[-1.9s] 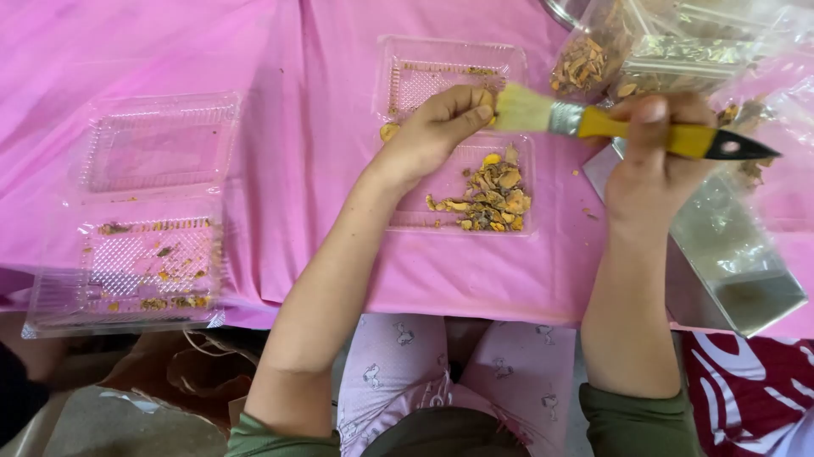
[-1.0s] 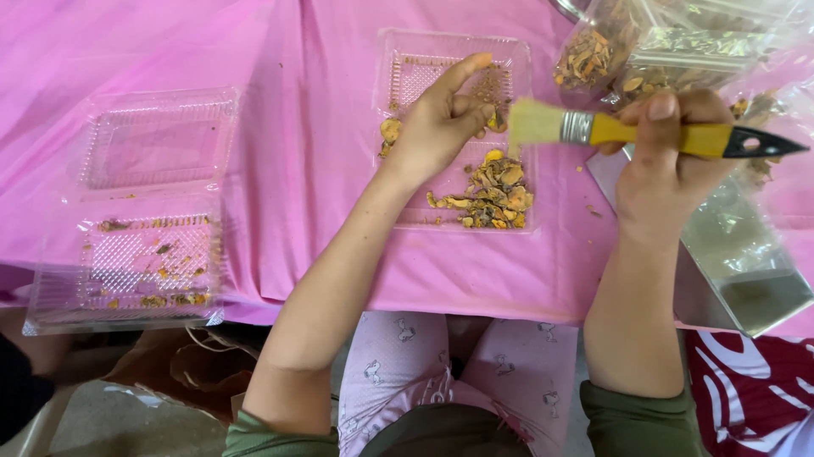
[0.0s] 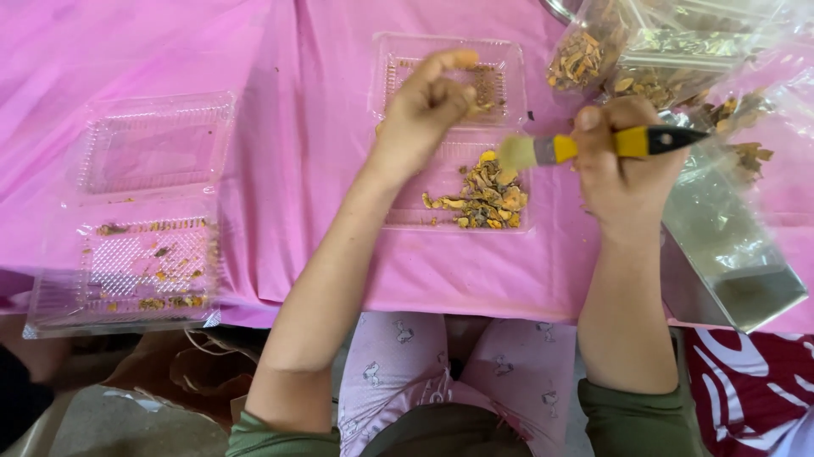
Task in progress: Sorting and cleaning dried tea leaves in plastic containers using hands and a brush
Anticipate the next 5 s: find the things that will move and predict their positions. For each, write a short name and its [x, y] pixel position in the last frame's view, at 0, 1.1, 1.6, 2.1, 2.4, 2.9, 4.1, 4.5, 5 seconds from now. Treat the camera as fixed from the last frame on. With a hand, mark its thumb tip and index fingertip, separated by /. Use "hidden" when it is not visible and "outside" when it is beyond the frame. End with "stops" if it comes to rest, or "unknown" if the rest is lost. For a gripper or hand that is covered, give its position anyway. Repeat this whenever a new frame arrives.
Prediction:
yellow-handled paintbrush: [600, 145] [646, 134] [595, 153] [634, 140] [631, 141] [640, 138] [642, 140] [634, 150] [635, 146]
small pale yellow dried piece: hidden hidden hidden hidden hidden hidden [491, 107] [454, 117] hidden
left hand: [479, 128]/[488, 105] [465, 155]/[454, 175] [489, 136]/[491, 136] [481, 122]/[493, 116] [416, 105]/[416, 111] [478, 187]/[475, 187] [482, 110]/[492, 121] [448, 108]/[437, 114] [509, 159]/[485, 165]
right hand: [610, 126]/[609, 140] [643, 98]/[641, 118] [569, 131]/[588, 144] [653, 119]/[633, 122] [625, 109]/[614, 123] [636, 105]/[624, 119] [671, 131]/[642, 124] [629, 112]/[622, 133] [631, 108]/[628, 131]

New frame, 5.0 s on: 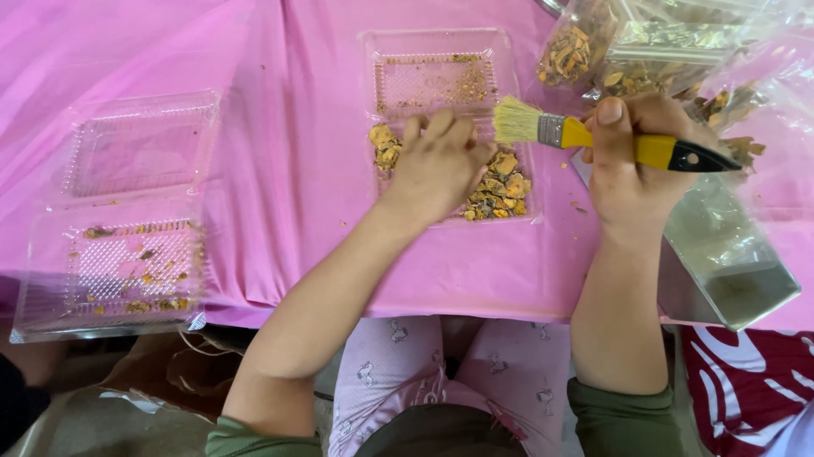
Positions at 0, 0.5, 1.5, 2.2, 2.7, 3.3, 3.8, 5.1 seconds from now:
yellow-handled paintbrush: [614, 142] [629, 138] [628, 194] [565, 202] [632, 67] [632, 90] [554, 139] [628, 110]
pale yellow dried slice: hidden [486, 148] [502, 141] [459, 112] hidden hidden hidden hidden
left hand: [493, 156]/[470, 163] [471, 157]/[466, 162] [494, 147]/[508, 146] [452, 107]/[465, 129] [407, 113]/[404, 118] [475, 139]/[479, 139] [442, 116]/[459, 98] [475, 152]/[463, 161]
right hand: [610, 103]/[608, 127] [630, 96]/[630, 127] [633, 182]/[626, 185] [555, 179]/[559, 188] [648, 23]/[639, 50] [661, 66]/[648, 74] [535, 116]/[540, 137] [644, 68]/[624, 91]

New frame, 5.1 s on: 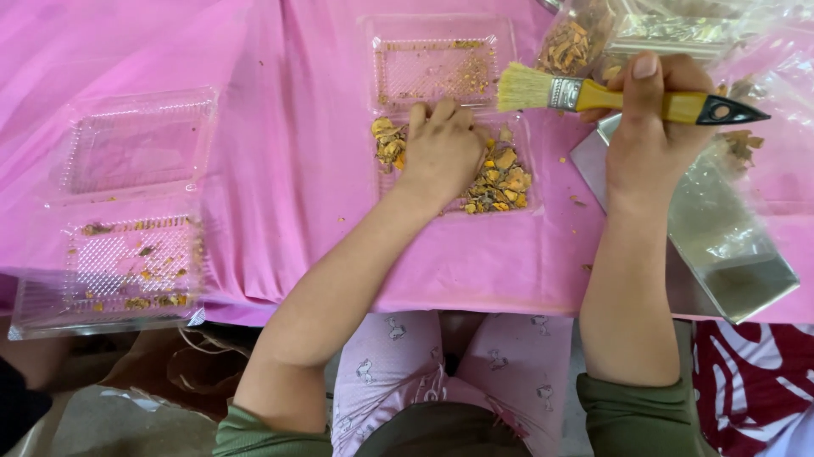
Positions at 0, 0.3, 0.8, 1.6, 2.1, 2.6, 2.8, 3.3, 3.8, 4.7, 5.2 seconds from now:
yellow-handled paintbrush: [631, 102] [634, 104] [562, 136] [560, 123] [599, 108] [610, 109] [615, 110] [571, 136] [616, 105] [600, 109] [610, 104]
bright yellow dried piece: hidden [490, 124] [464, 87] [416, 85] hidden hidden hidden hidden hidden hidden hidden
yellow-brown dried piece: hidden hidden hidden hidden hidden hidden [506, 121] [492, 91] [479, 79] hidden hidden
long orange dried slice: hidden hidden hidden hidden hidden hidden hidden [484, 147] [484, 147] [484, 147] [483, 116]
left hand: [478, 145]/[465, 155] [474, 127]/[476, 137] [454, 97]/[462, 84] [401, 84]/[409, 86] [467, 131]/[464, 137] [490, 168]/[482, 166] [498, 118]/[474, 151] [475, 93]/[482, 105] [466, 84]/[488, 68] [396, 93]/[407, 106] [467, 149]/[471, 151]
right hand: [647, 58]/[627, 82] [650, 62]/[631, 83] [549, 113]/[568, 147] [564, 95]/[548, 109] [617, 68]/[592, 96] [621, 74]/[606, 96] [632, 71]/[612, 95] [560, 100]/[574, 140] [656, 75]/[622, 90] [617, 71]/[596, 96] [627, 66]/[606, 90]

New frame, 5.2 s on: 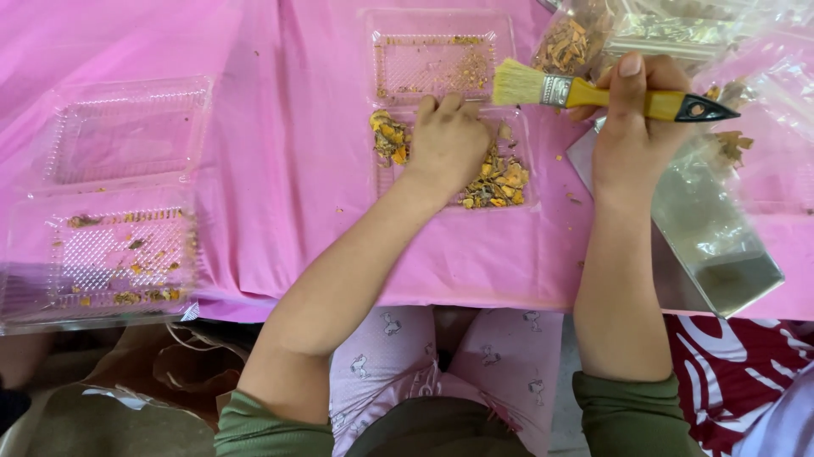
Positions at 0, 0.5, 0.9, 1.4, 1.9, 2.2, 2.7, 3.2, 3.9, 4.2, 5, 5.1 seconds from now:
yellow-handled paintbrush: [613, 99] [606, 99] [558, 124] [606, 108] [623, 103] [616, 107] [560, 125] [535, 135] [632, 95] [644, 98] [596, 165] [580, 178]
long orange dried slice: [483, 109] [483, 75] [476, 63] [426, 100] [385, 130] [385, 130] hidden hidden hidden hidden hidden hidden
yellow dried piece: hidden hidden hidden hidden hidden [492, 116] [457, 76] [429, 75] hidden hidden hidden hidden
large tan dried slice: hidden hidden hidden [508, 178] [508, 178] [508, 178] [508, 178] [508, 178] [506, 153] [505, 138] [485, 99] [482, 98]
left hand: [465, 143]/[468, 145] [478, 91]/[487, 81] [468, 79]/[481, 55] [414, 104]/[427, 108] [482, 161]/[474, 164] [480, 111]/[487, 115] [445, 73]/[466, 75] [426, 45]/[432, 66] [518, 177]/[508, 155] [505, 122]/[507, 123] [483, 90]/[496, 92] [478, 93]/[499, 83]
right hand: [631, 61]/[609, 85] [634, 70]/[615, 84] [542, 93]/[540, 116] [612, 64]/[597, 89] [640, 58]/[621, 82] [644, 66]/[613, 96] [564, 93]/[554, 109] [534, 116]/[524, 122] [681, 65]/[642, 83] [694, 64]/[660, 84] [647, 175]/[649, 167] [571, 167]/[579, 168]

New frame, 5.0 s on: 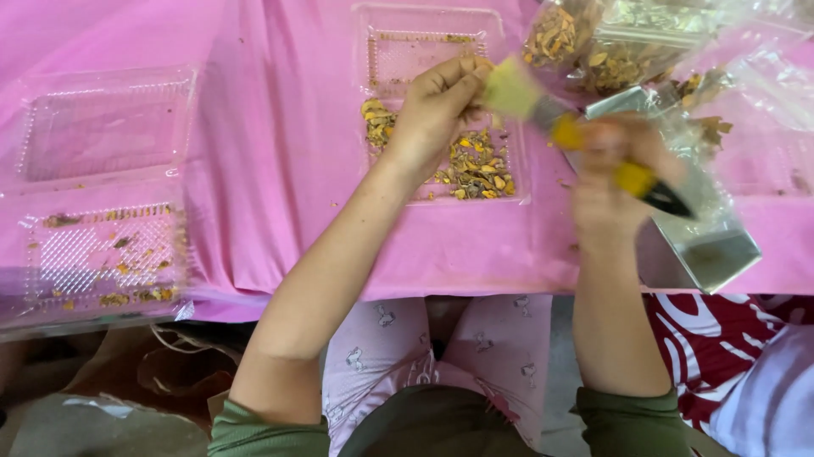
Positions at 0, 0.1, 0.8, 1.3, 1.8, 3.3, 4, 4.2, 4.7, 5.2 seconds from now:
yellow-handled paintbrush: [590, 147] [575, 159] [618, 169] [557, 167] [600, 163] [576, 169] [587, 170] [588, 169] [590, 165] [589, 181]
left hand: [480, 77]/[492, 79] [475, 81]/[494, 71] [493, 84]/[497, 76] [481, 69]/[489, 51] [382, 110]/[411, 93] [484, 112]/[503, 79] [412, 71]/[432, 68] [483, 138]/[466, 142] [484, 131]/[479, 142] [481, 126]/[497, 131]
right hand: [638, 155]/[639, 147] [566, 150]/[574, 150] [622, 148]/[626, 170] [538, 139]/[549, 163] [612, 138]/[603, 150] [581, 171]/[578, 160] [600, 156]/[589, 164] [602, 154]/[592, 159] [613, 168]/[600, 157] [604, 160]/[588, 166]

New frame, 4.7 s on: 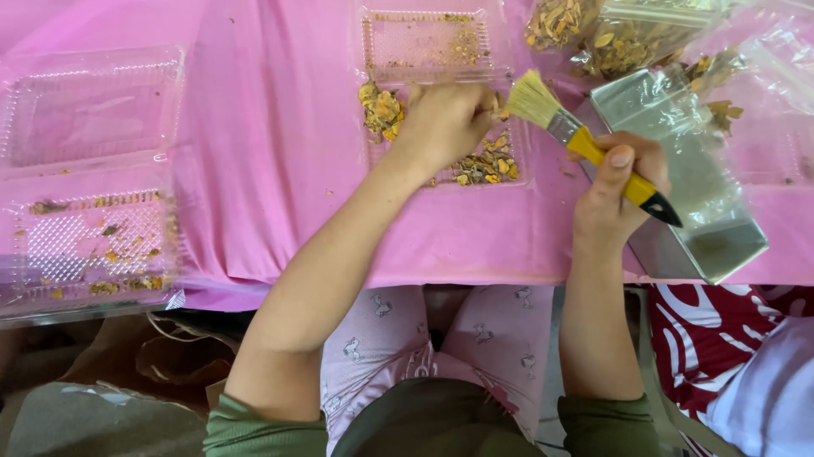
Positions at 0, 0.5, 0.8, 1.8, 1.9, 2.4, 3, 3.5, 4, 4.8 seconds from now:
yellow-handled paintbrush: [594, 152] [592, 169] [603, 156] [537, 171] [584, 147] [515, 136] [552, 49] [571, 48] [573, 50] [569, 125]
left hand: [484, 116]/[478, 127] [480, 110]/[497, 116] [467, 126]/[460, 126] [486, 83]/[486, 95] [479, 81]/[475, 91] [443, 47]/[456, 38] [403, 60]/[390, 79] [477, 159]/[467, 155] [483, 113]/[479, 121] [487, 95]/[488, 103]
right hand: [619, 155]/[604, 144] [609, 147]/[592, 153] [631, 148]/[608, 147] [530, 167]/[532, 164] [614, 170]/[599, 137] [517, 165]/[521, 122] [555, 38]/[552, 28] [577, 36]/[568, 27] [578, 39]/[570, 29] [572, 104]/[561, 111]

